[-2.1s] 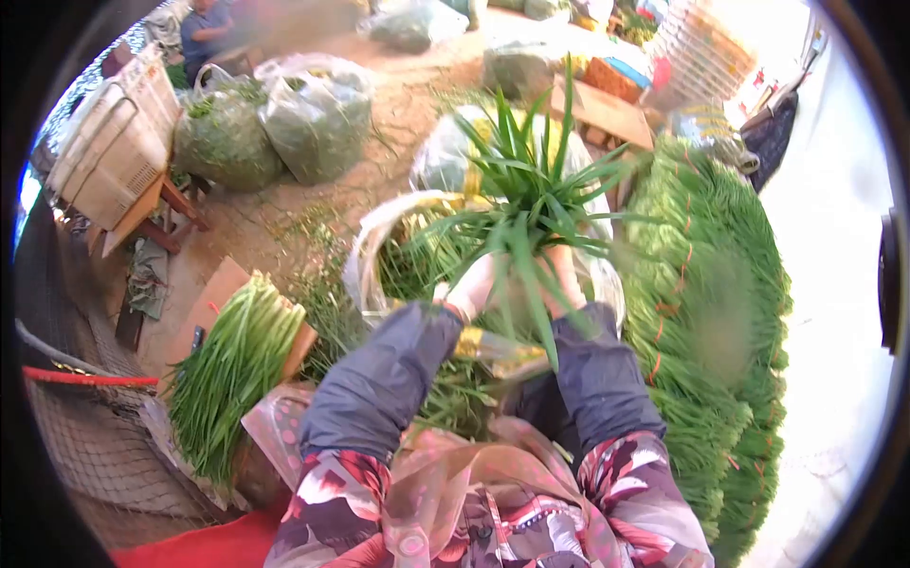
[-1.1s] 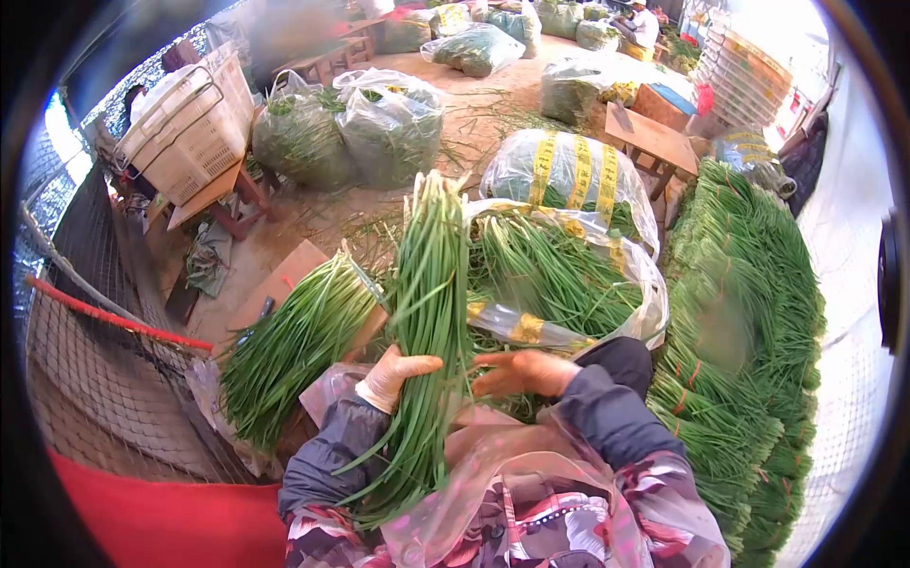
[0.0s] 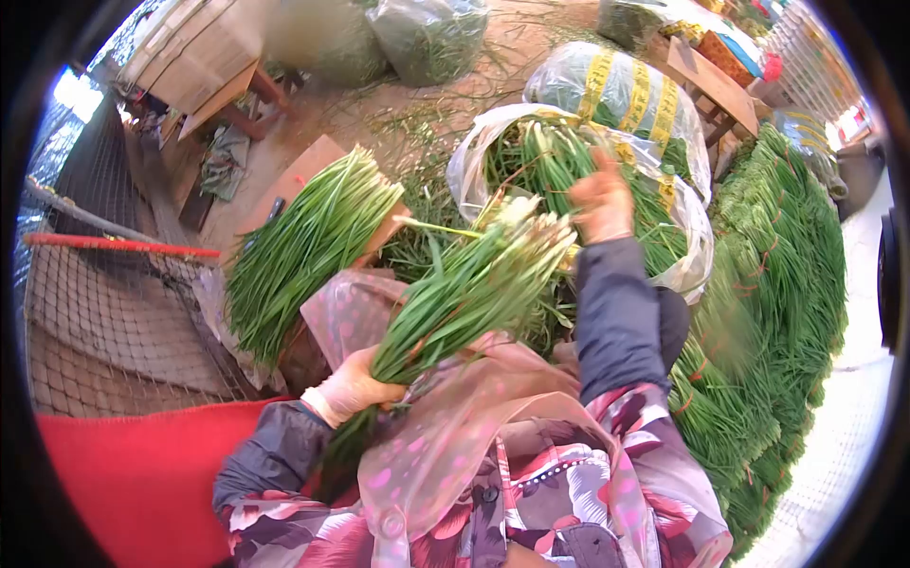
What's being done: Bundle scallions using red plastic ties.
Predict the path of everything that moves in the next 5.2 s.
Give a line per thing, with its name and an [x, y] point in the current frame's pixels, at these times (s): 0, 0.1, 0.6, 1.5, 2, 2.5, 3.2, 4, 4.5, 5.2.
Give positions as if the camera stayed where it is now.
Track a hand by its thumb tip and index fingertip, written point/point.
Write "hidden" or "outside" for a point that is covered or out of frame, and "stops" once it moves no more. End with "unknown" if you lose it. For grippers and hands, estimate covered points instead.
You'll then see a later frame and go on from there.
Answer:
bunch of green scallions: [455, 301] [420, 311] [414, 316] [394, 312] [378, 300] [393, 287] [418, 285] [397, 288] [409, 299] [396, 307]
left hand: [397, 390]/[409, 354] [380, 385]/[388, 353] [374, 375]/[366, 339] [360, 384]/[344, 350] [344, 382]/[338, 362] [358, 362]/[339, 331] [375, 367]/[359, 332] [360, 366]/[340, 330] [353, 361]/[346, 324] [343, 376]/[337, 338]
right hand: [643, 156]/[622, 155] [652, 154]/[632, 153] [464, 312]/[453, 291] [436, 298]/[423, 262] [552, 273]/[558, 258] [527, 208]/[518, 214] [479, 272]/[473, 275] [467, 245]/[471, 252] [463, 275]/[473, 274] [444, 283]/[436, 261]

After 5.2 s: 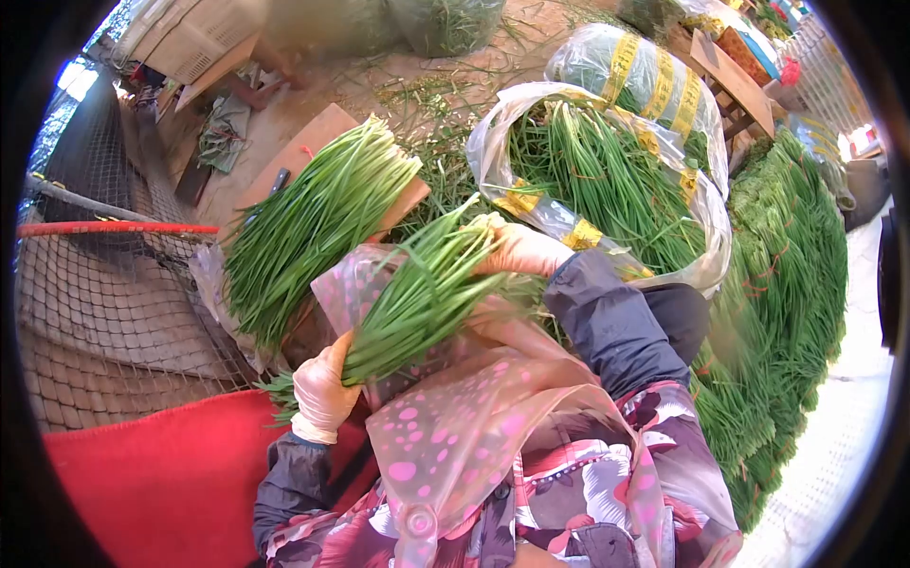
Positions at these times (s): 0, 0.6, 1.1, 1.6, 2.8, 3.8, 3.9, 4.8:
bunch of green scallions: [417, 298] [424, 311] [415, 322] [410, 321] [404, 312] [410, 305] [412, 308] [404, 291]
left hand: [357, 373]/[352, 333] [352, 377]/[351, 336] [344, 383]/[347, 341] [340, 389]/[338, 343] [362, 390]/[347, 356] [375, 388]/[364, 356] [371, 389]/[360, 357] [375, 368]/[359, 336]
right hand: [469, 272]/[459, 248] [505, 235]/[500, 221] [474, 286]/[476, 275] [543, 262]/[542, 230] [512, 277]/[503, 241] [480, 254]/[470, 247] [491, 248]/[484, 242] [510, 257]/[501, 274]

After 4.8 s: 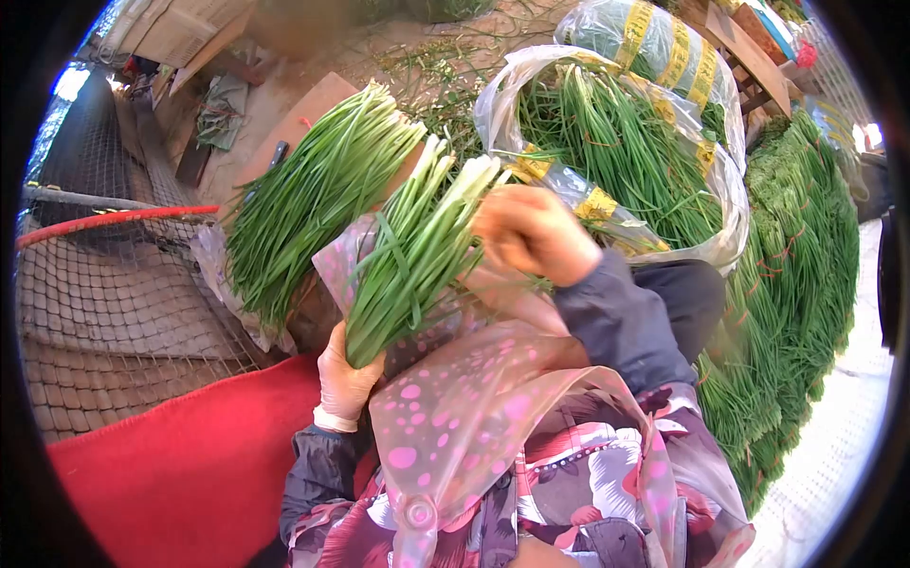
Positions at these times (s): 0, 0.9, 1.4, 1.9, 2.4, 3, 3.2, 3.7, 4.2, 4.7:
bunch of green scallions: [409, 263] [431, 245] [427, 226] [464, 226] [453, 251] [405, 201] [454, 190] [471, 216] [446, 212] [419, 253]
left hand: [380, 345]/[362, 312] [412, 342]/[395, 307] [403, 334]/[397, 311] [409, 348]/[449, 330] [394, 360]/[431, 349] [365, 338]/[425, 312] [389, 336]/[452, 309] [452, 354]/[442, 298] [455, 332]/[452, 299] [390, 363]/[387, 336]
right hand: [526, 230]/[515, 248] [508, 196]/[505, 171] [728, 208]/[712, 235] [545, 253]/[543, 258] [516, 184]/[510, 202] [543, 267]/[481, 250] [511, 218]/[422, 221] [513, 197]/[447, 188] [515, 242]/[508, 239] [461, 199]/[461, 141]

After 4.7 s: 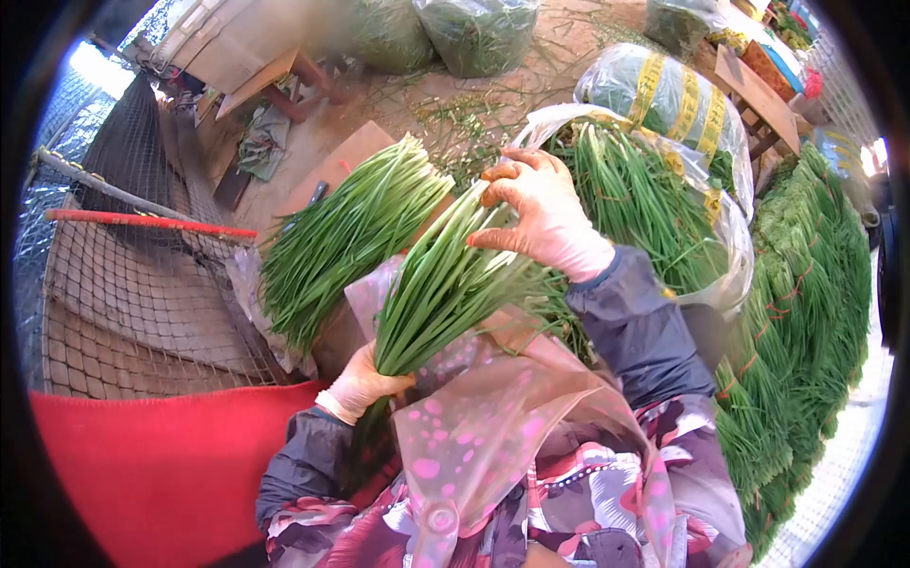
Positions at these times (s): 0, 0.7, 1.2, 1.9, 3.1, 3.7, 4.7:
bunch of green scallions: [444, 284] [436, 328] [433, 298] [435, 291] [437, 297] [407, 285] [384, 288]
left hand: [410, 379]/[410, 356] [406, 395]/[416, 352] [413, 385]/[409, 338] [429, 381]/[426, 340] [412, 394]/[430, 356] [396, 376]/[413, 359] [368, 389]/[397, 372]
right hand: [480, 240]/[482, 192] [470, 275]/[472, 266] [500, 250]/[502, 238] [448, 283]/[452, 273] [567, 221]/[565, 235] [473, 296]/[463, 237] [433, 340]/[430, 331]

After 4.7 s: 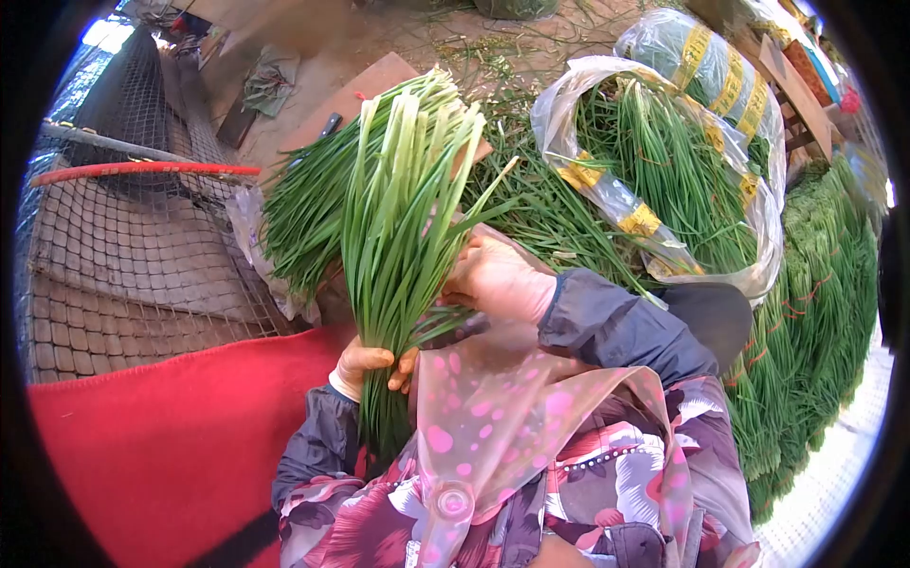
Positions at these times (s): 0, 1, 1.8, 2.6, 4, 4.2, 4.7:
bunch of green scallions: [402, 241] [427, 250] [257, 198] [374, 160] hidden hidden hidden
single green scallion leaf: hidden hidden hidden hidden [446, 172] [467, 150] [558, 71]
left hand: [379, 359]/[412, 338] [404, 363]/[438, 327] [279, 331]/[298, 264] [348, 181]/[349, 153] [394, 176]/[396, 117] [405, 180]/[397, 117] [395, 177]/[397, 116]
right hand: [454, 303]/[450, 293] [623, 182]/[583, 206] [518, 282]/[502, 274] [419, 121]/[416, 142] [443, 192]/[438, 203] [475, 153]/[465, 163] [587, 114]/[577, 105]

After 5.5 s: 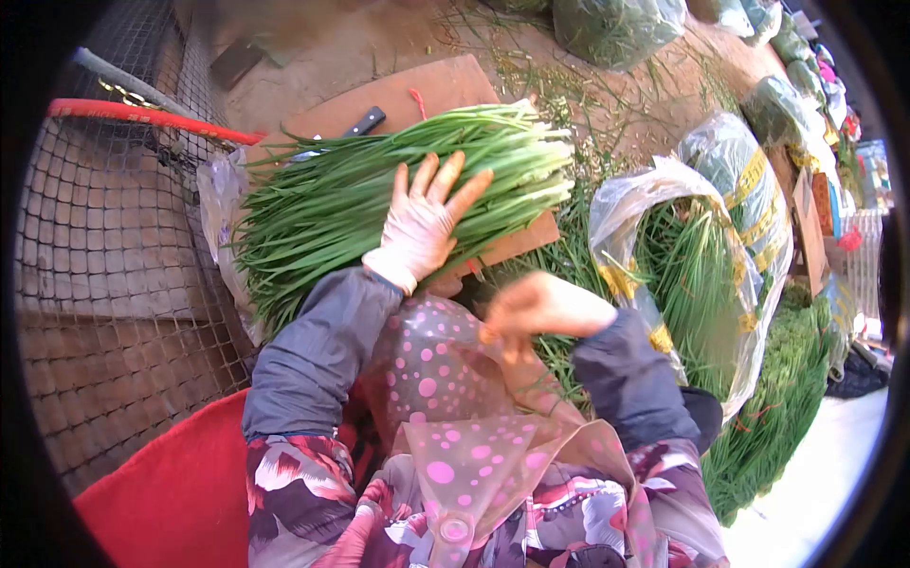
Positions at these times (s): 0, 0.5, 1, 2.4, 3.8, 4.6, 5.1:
left hand: [451, 240]/[486, 174] [452, 244]/[457, 166] [452, 237]/[467, 167] [429, 132]/[422, 131] [449, 203]/[460, 179] [576, 256]/[576, 257] [609, 310]/[603, 298]
right hand: [492, 321]/[495, 327] [443, 137]/[470, 147] [619, 261]/[618, 244] [460, 142]/[456, 134] [540, 106]/[523, 97] [572, 309]/[595, 214] [592, 301]/[583, 252]

